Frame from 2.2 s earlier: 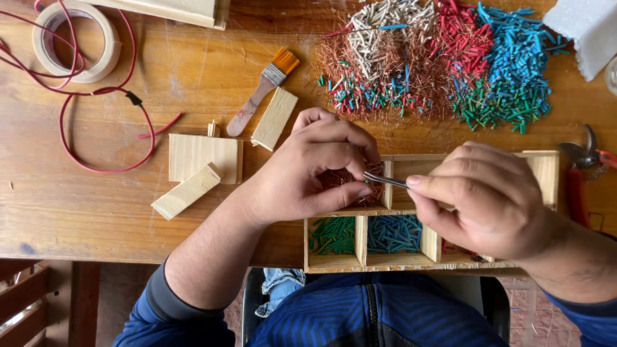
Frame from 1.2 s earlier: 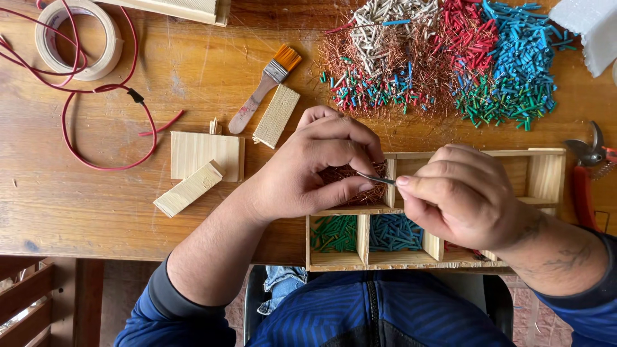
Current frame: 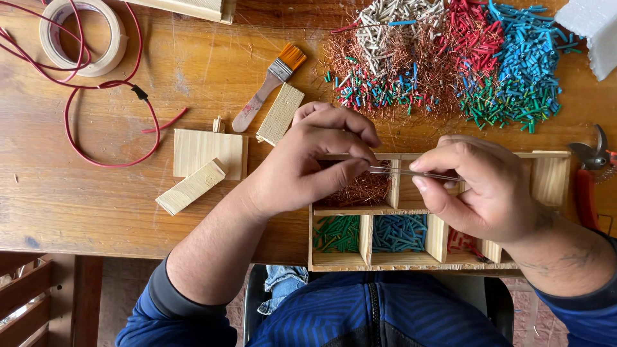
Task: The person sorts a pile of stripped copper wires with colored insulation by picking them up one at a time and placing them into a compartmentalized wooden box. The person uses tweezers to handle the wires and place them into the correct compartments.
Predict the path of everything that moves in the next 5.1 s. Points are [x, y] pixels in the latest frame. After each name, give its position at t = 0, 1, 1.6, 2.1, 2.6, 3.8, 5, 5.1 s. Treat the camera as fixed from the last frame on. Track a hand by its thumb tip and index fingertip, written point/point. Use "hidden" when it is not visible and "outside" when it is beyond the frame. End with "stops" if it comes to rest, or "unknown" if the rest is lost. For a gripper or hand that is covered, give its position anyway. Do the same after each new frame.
metal tweezers: [424, 174] [424, 186] [416, 191] [410, 192] [398, 197] [463, 207] [429, 199] [425, 201]
short green insulated wire piece: hidden [375, 174] [378, 187] [376, 186] hidden [388, 192] hidden hidden
left hand: [365, 168]/[374, 171] [379, 183]/[374, 178] [385, 195]/[382, 188] [386, 193]/[382, 188] [386, 196]/[382, 193] [391, 200]/[392, 186] [389, 180]/[382, 178] [386, 180]/[379, 179]
right hand: [418, 178]/[417, 169] [418, 187]/[416, 181] [426, 186]/[425, 185] [422, 195]/[421, 192] [415, 213]/[406, 196] [428, 211]/[429, 205] [393, 193]/[397, 190] [387, 193]/[391, 192]

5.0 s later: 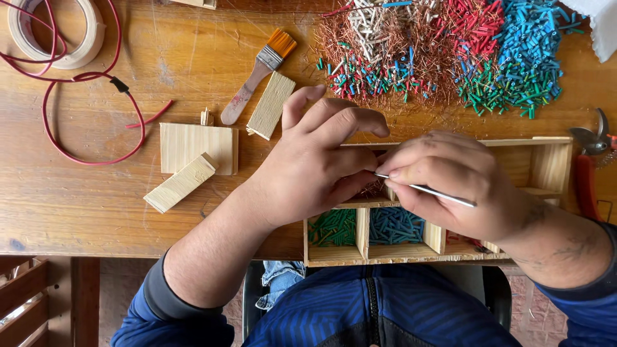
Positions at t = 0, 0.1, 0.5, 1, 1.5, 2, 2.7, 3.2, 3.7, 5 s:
metal tweezers: [426, 190] [422, 193] [444, 180] [433, 169] [431, 180] [427, 181] [424, 183] [455, 168] [429, 117] [400, 93]
left hand: [384, 172]/[377, 169] [381, 171]/[374, 171] [379, 177]/[364, 180] [369, 165]/[347, 170] [369, 167]/[348, 172] [372, 172]/[350, 175] [372, 170]/[349, 174] [362, 223]/[355, 219] [332, 117]/[321, 124] [343, 106]/[335, 114]
right hand: [388, 185]/[392, 181] [382, 185]/[387, 184] [410, 187]/[405, 178] [399, 183]/[405, 167] [391, 186]/[403, 177] [384, 185]/[395, 178] [379, 185]/[390, 177] [408, 167]/[423, 164] [415, 121]/[411, 106] [396, 95]/[392, 90]

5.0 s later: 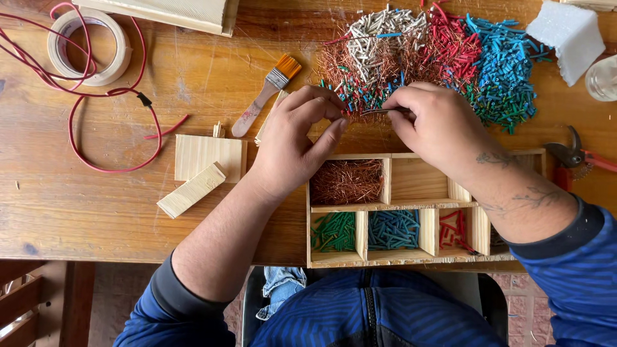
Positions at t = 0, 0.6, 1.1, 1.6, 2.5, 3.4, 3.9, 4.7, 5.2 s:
metal tweezers: [395, 110] [395, 110] [404, 149] [430, 145] hidden hidden hidden hidden hidden
short red insulated wire piece: hidden hidden hidden [376, 167] [382, 179] [378, 182] [378, 178] [378, 181] [376, 173]
left hand: [346, 119]/[339, 125] [345, 120]/[343, 123] [372, 155]/[367, 146] [375, 167]/[372, 167] [381, 183]/[383, 179] [381, 182]/[375, 185] [375, 181]/[369, 181] [372, 181]/[369, 183] [367, 170]/[363, 173]
right hand: [392, 111]/[389, 108] [393, 112]/[390, 109] [403, 152]/[399, 153] [432, 147]/[425, 145] [414, 188]/[402, 176] [411, 184]/[395, 179] [416, 184]/[404, 177] [406, 184]/[393, 179] [411, 179]/[398, 173]

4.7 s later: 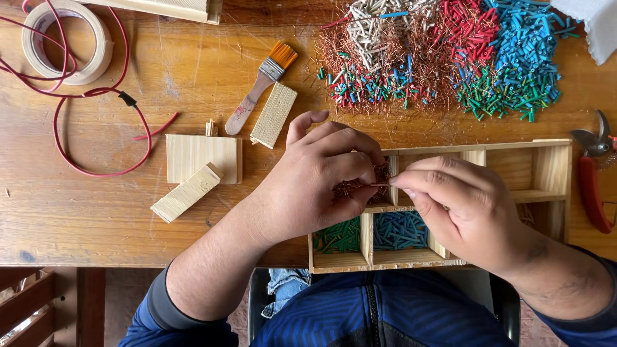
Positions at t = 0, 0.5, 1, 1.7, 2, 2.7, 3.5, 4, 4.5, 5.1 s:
metal tweezers: hidden hidden [413, 205] [422, 211] [429, 192] hidden hidden hidden hidden hidden
left hand: [373, 185]/[369, 188] [368, 173]/[363, 177] [377, 181]/[372, 184] [383, 187]/[377, 185] [367, 180]/[370, 179] [364, 170]/[367, 180] [365, 165]/[366, 179] [367, 161]/[368, 177] [368, 158]/[366, 172] [369, 162]/[366, 171]
right hand: [411, 187]/[396, 182] [417, 181]/[402, 175] [398, 194]/[388, 182] [405, 202]/[385, 184] [445, 189]/[405, 168] [410, 181]/[393, 173] [410, 181]/[393, 173] [410, 179]/[394, 173] [411, 179]/[394, 173] [406, 183]/[392, 174]

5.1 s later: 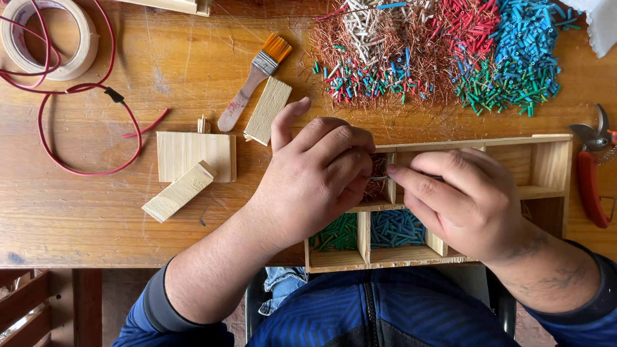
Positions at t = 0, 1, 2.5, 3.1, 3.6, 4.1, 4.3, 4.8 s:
right hand: [405, 178]/[391, 169] [405, 189]/[388, 179] [399, 193]/[382, 180] [403, 194]/[383, 181] [398, 193]/[382, 179] [392, 199]/[373, 183] [386, 203]/[369, 189] [396, 198]/[372, 181]

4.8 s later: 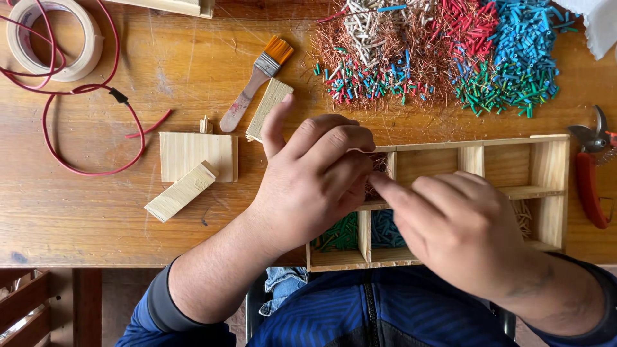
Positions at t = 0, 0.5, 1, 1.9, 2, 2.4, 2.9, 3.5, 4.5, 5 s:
metal tweezers: hidden hidden hidden [449, 194] [460, 196] [434, 188] [423, 194] [419, 194] [424, 194] [431, 209]
left hand: [368, 158]/[366, 167] [383, 166]/[381, 166] [380, 170]/[372, 184] [390, 176]/[379, 181] [381, 175]/[381, 177] [374, 164]/[358, 171] [374, 168]/[360, 177] [377, 167]/[363, 170] [380, 171]/[367, 168] [382, 177]/[380, 181]
right hand: [396, 197]/[372, 180] [417, 194]/[397, 178] [405, 204]/[395, 191] [434, 194]/[419, 185] [447, 198]/[433, 186] [416, 191]/[412, 183] [401, 190]/[393, 165] [402, 189]/[389, 168] [400, 190]/[395, 166] [391, 194]/[393, 188]

